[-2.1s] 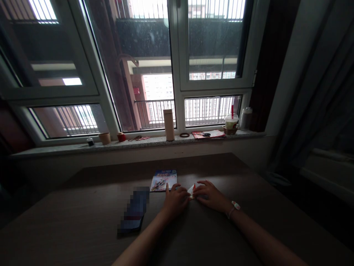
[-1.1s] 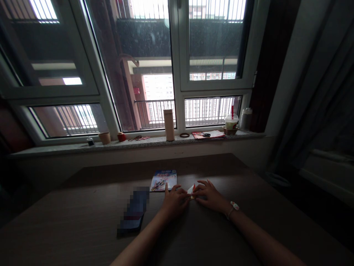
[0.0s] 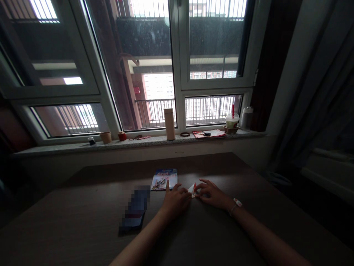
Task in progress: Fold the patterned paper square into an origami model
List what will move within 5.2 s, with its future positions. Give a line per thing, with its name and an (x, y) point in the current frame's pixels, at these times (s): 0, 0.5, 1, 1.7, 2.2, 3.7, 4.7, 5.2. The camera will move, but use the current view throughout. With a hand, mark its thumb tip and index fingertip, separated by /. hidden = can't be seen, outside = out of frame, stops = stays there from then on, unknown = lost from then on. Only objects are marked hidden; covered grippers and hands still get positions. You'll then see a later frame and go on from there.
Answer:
right hand: (199, 198)/(197, 199) (199, 200)/(196, 199) (199, 200)/(195, 199) (201, 196)/(194, 194) (200, 195)/(194, 192) (200, 189)/(196, 186) (201, 186)/(198, 185) (196, 187)/(198, 188)

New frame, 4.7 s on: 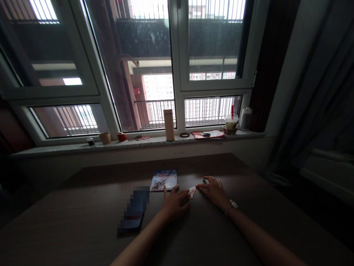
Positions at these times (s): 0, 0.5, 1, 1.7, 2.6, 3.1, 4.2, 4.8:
right hand: (200, 187)/(197, 186) (196, 188)/(198, 189) (195, 192)/(198, 189) (195, 191)/(198, 189) (197, 191)/(199, 191) (199, 190)/(200, 189) (199, 190)/(198, 190) (195, 199)/(198, 190)

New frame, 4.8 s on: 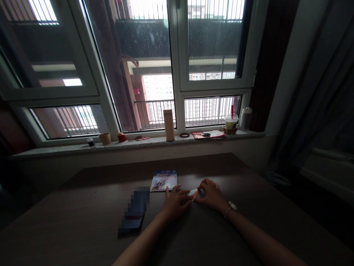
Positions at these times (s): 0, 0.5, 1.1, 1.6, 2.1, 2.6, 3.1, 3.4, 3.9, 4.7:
left hand: (190, 203)/(194, 198) (189, 200)/(192, 197) (188, 199)/(190, 192) (187, 194)/(188, 192) (187, 193)/(188, 194) (190, 199)/(188, 194) (192, 204)/(188, 195) (190, 199)/(188, 194) (189, 199)/(187, 194) (188, 196)/(189, 192)
right hand: (195, 199)/(198, 190) (199, 192)/(200, 192) (197, 199)/(193, 192) (197, 195)/(194, 193) (197, 192)/(195, 193) (197, 194)/(195, 194) (196, 197)/(195, 194) (196, 203)/(195, 194) (196, 207)/(195, 193) (195, 195)/(192, 190)

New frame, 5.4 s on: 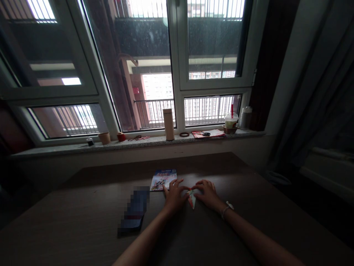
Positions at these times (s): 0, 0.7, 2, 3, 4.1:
right hand: (195, 193)/(192, 189) (195, 193)/(193, 192) (195, 193)/(192, 194) (195, 194)/(190, 196) (195, 200)/(190, 197)

